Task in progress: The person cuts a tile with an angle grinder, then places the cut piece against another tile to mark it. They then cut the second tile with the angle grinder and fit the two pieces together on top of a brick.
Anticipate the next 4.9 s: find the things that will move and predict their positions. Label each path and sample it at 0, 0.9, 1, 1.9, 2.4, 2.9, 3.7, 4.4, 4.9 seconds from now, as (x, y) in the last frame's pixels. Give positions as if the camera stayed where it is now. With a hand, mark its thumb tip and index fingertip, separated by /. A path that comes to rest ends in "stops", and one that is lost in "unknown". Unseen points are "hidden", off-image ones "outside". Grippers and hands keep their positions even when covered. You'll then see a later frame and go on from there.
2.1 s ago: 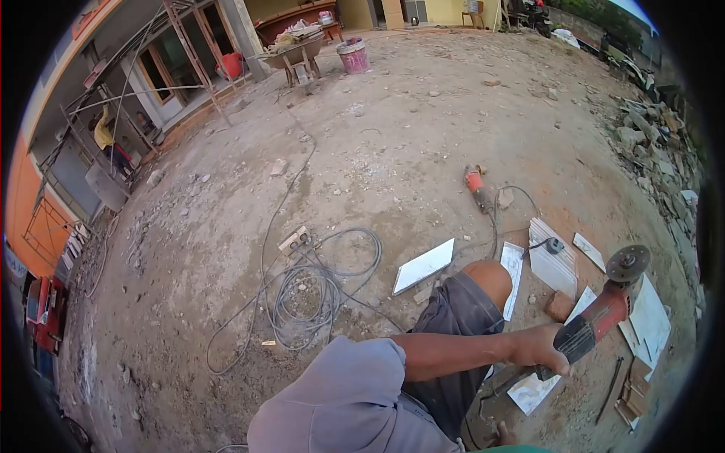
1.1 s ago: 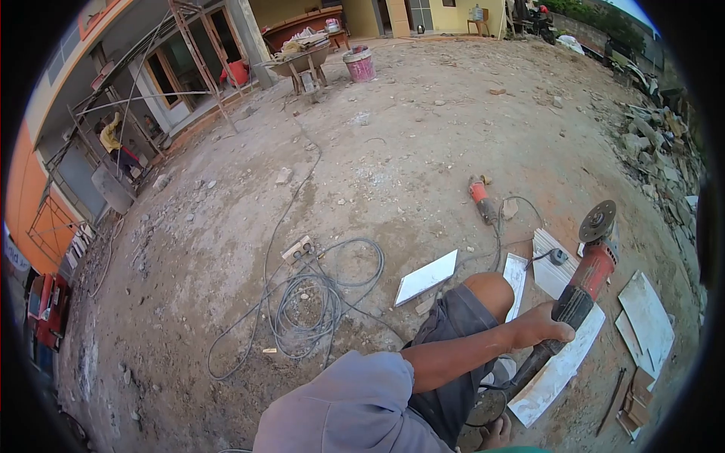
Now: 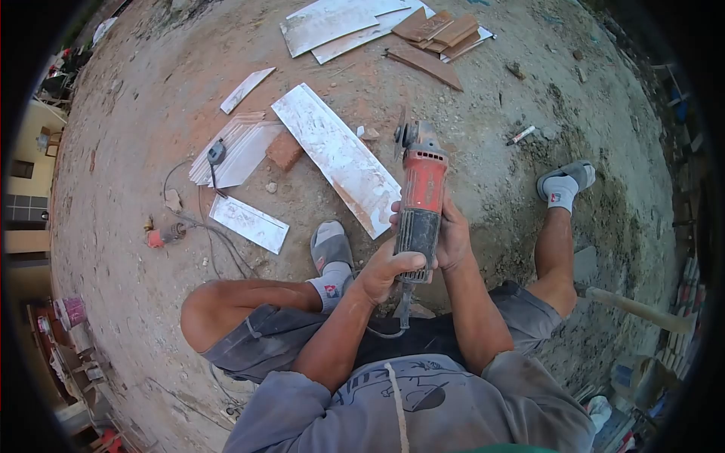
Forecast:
red and black angle grinder: (421, 195) (454, 214) (452, 214) (449, 207) (458, 211) (468, 206) (457, 192) (453, 196) (450, 218)
left hand: (417, 257)/(431, 246) (459, 270)/(456, 255) (458, 268)/(454, 253) (457, 265)/(453, 253) (453, 272)/(432, 255) (323, 152)/(313, 162) (326, 151)/(324, 153) stops
right hand: (445, 187)/(404, 190) (477, 206)/(445, 200) (473, 205)/(440, 200) (471, 198)/(441, 202) (444, 212)/(448, 211) (460, 207)/(463, 203) (446, 201)/(454, 190) (447, 211)/(459, 192) (450, 235)/(460, 210)

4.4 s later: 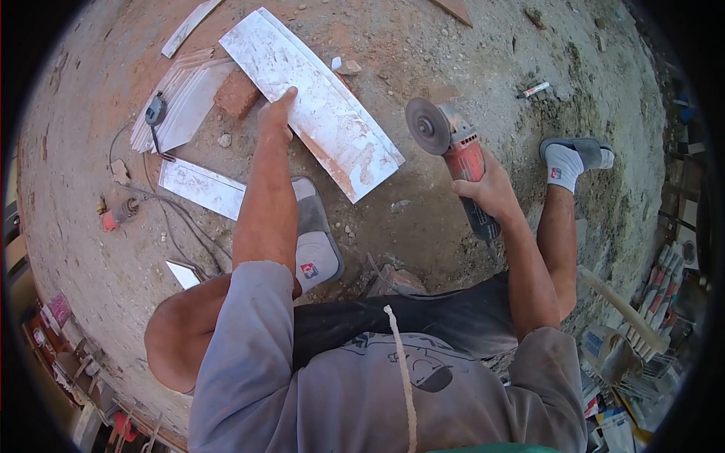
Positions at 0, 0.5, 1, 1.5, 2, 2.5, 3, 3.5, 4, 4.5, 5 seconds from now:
red and black angle grinder: (463, 162) (454, 185) (450, 190) (447, 187) (429, 160) (384, 101) (331, 44) (282, 8) (322, 13) (477, 126) (463, 125)
long white tile with brown stains: (313, 101) (311, 101) (311, 101) (312, 101) (312, 98) (309, 97) (310, 93) (308, 93) (308, 93) (271, 126) (204, 148)
left hand: (297, 90)/(292, 91) (297, 88)/(292, 90) (296, 88)/(292, 91) (296, 89)/(291, 90) (295, 89)/(290, 89) (296, 92)/(292, 91) (295, 92)/(294, 92) (295, 93)/(293, 94) (294, 94)/(290, 97) (243, 120)/(251, 122) (166, 150)/(181, 154)
right hand: (456, 184)/(469, 156) (453, 208)/(467, 175) (451, 215)/(464, 182) (450, 213)/(461, 181) (430, 185)/(446, 158) (386, 127)/(403, 98) (332, 65)/(352, 43) (284, 25)/(301, 12) (315, 33)/(335, 18) (472, 142)/(469, 133) (460, 134)/(457, 132)

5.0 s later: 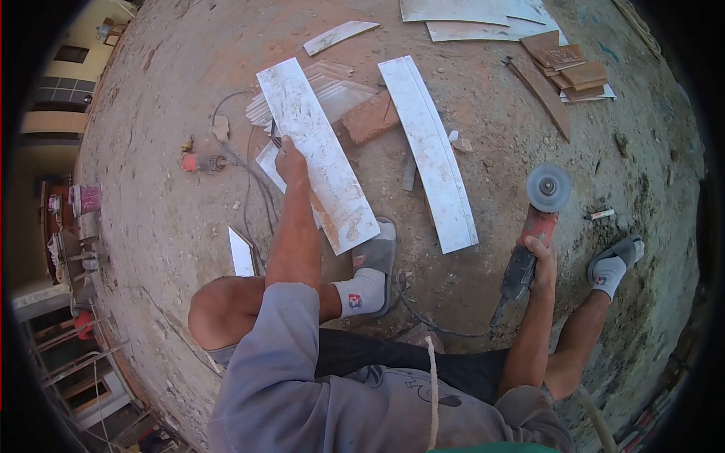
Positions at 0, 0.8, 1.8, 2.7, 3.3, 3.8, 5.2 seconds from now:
red and black angle grinder: (536, 231) (534, 217) (552, 227) (543, 220) (545, 222) (539, 224) (516, 214)
long white tile with brown stains: (317, 153) (323, 134) stops
long white tile with a marked line: (432, 149) (432, 149) (432, 149) (430, 154) (461, 161) (460, 163) (469, 157)
red clay brick: (369, 118) (369, 118) (369, 118) (369, 118) (369, 118) (369, 118) (408, 98)
left hand: (285, 137)/(294, 147) (299, 116)/(302, 131) (525, 298)/(504, 262) (412, 131)/(412, 136) (449, 136)/(444, 142) (436, 131)/(431, 137) (407, 124)/(391, 84)
right hand: (532, 238)/(529, 235) (532, 224)/(522, 223) (527, 238)/(540, 231) (528, 232)/(538, 222) (530, 235)/(540, 224) (523, 237)/(533, 222) (497, 220)/(511, 214)

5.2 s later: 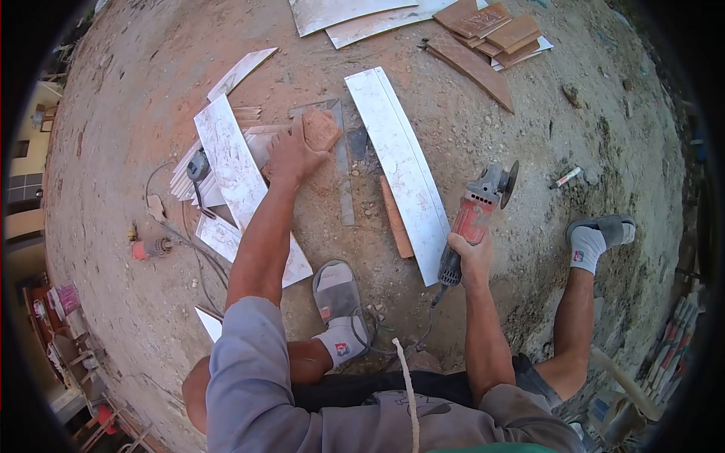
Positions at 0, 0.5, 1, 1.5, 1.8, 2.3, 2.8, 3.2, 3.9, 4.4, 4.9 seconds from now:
red and black angle grinder: (472, 221) (474, 223) (476, 230) (480, 228) (476, 225) (456, 216) (459, 214) (463, 213) stops
long white tile with a marked line: (401, 170) (401, 170) (401, 170) (416, 167) (417, 164) (385, 165) (387, 166) (397, 164) (411, 161) (409, 162) (398, 158)
red clay brick: (316, 133) (340, 117) (381, 113) (410, 127) stops
left hand: (327, 156)/(299, 117) (353, 107)/(302, 105) (379, 106)/(333, 97) (416, 158)/(396, 155) (407, 157)/(395, 152) (371, 160)/(364, 161) (374, 152)/(348, 147) (368, 142)/(355, 147) (392, 129)/(364, 118) (384, 65)/(367, 66) (368, 67)/(363, 71)
right hand: (452, 236)/(467, 219) (453, 236)/(470, 220) (457, 237)/(473, 226) (457, 237)/(473, 228) (454, 236)/(471, 226) (434, 232)/(456, 215) (436, 229)/(455, 216) (442, 226)/(461, 212) (442, 226)/(463, 213) (444, 225)/(463, 212) (443, 220)/(463, 210)

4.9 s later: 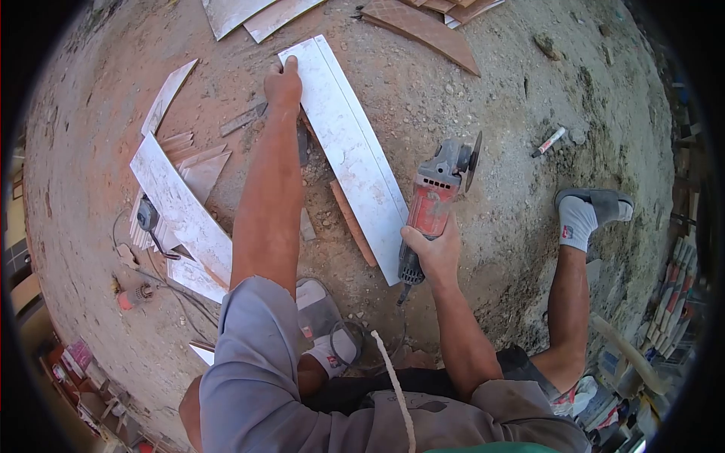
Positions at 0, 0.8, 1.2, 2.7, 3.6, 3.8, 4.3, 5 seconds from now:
red and black angle grinder: (432, 210) (463, 211) (470, 211) (515, 196) (353, 86) (315, 71) (302, 58) (303, 59)
long white tile with a marked line: (348, 154) (362, 177) (364, 178) (356, 165) (356, 165) (364, 185) (356, 186) (355, 187)
left hand: (293, 57)/(289, 61) (363, 106)/(316, 72) (364, 104)/(322, 70) (479, 160)/(442, 143) (297, 158)/(299, 156) (301, 129)/(285, 120) (314, 122)/(304, 107) (312, 125)/(302, 107)
right hand: (406, 228)/(430, 208) (445, 230)/(460, 212) (455, 230)/(466, 212) (495, 217)/(497, 198) (346, 158)/(359, 133) (322, 129)/(346, 106) (306, 104)/(332, 93) (304, 104)/(324, 100)

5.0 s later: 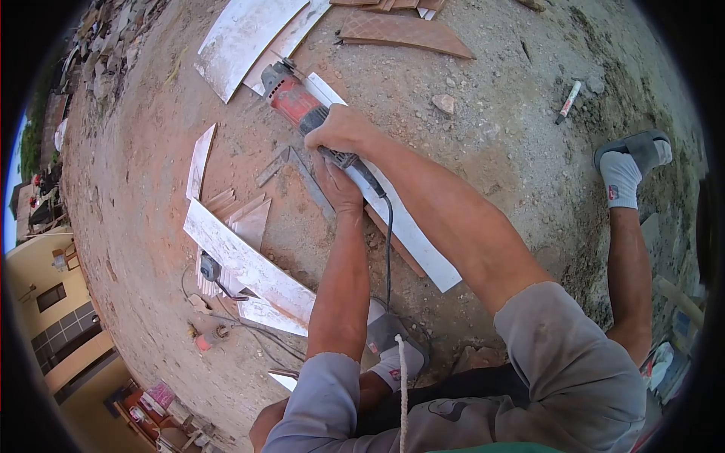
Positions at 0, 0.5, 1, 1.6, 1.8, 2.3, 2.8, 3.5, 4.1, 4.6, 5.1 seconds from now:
left hand: (331, 160)/(319, 144) (332, 157)/(327, 141) (333, 161)/(322, 143) (362, 182)/(342, 187) (360, 178)/(344, 190) (361, 176)/(346, 188) (372, 189)/(373, 196) stops

